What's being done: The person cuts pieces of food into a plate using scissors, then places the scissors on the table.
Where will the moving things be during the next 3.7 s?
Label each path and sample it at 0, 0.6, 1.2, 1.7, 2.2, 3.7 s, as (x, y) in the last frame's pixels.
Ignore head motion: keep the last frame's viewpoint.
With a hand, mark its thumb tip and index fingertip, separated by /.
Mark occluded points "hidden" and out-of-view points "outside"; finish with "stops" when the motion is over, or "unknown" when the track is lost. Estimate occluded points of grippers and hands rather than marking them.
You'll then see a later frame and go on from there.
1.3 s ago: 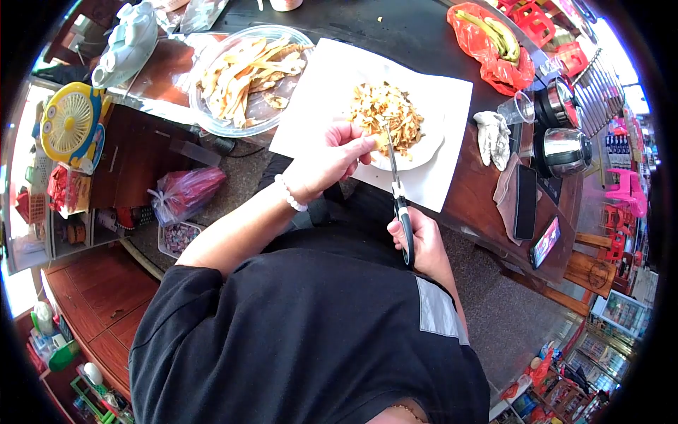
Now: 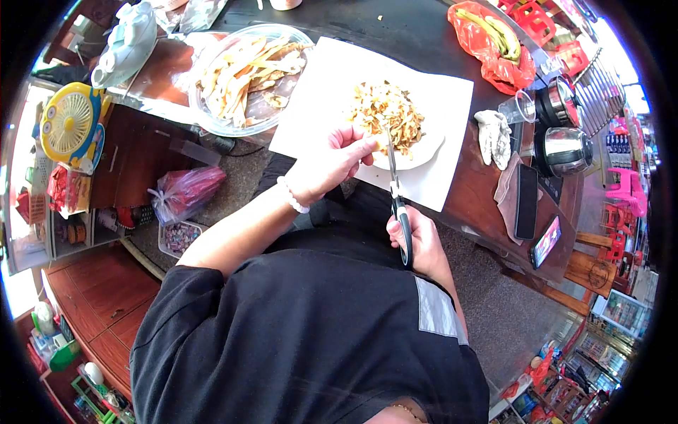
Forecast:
black-and-white-handled scissors: (396, 193) (396, 194) (397, 192) (399, 192) (391, 193) (491, 166)
left hand: (376, 141)/(372, 149) (375, 140)/(373, 147) (378, 140)/(374, 146) (380, 140)/(377, 147) (375, 137)/(372, 146) (336, 90)/(326, 104)
right hand: (387, 223)/(391, 230) (387, 224)/(389, 230) (388, 223)/(390, 229) (389, 222)/(393, 230) (384, 227)/(397, 232) (478, 196)/(487, 206)

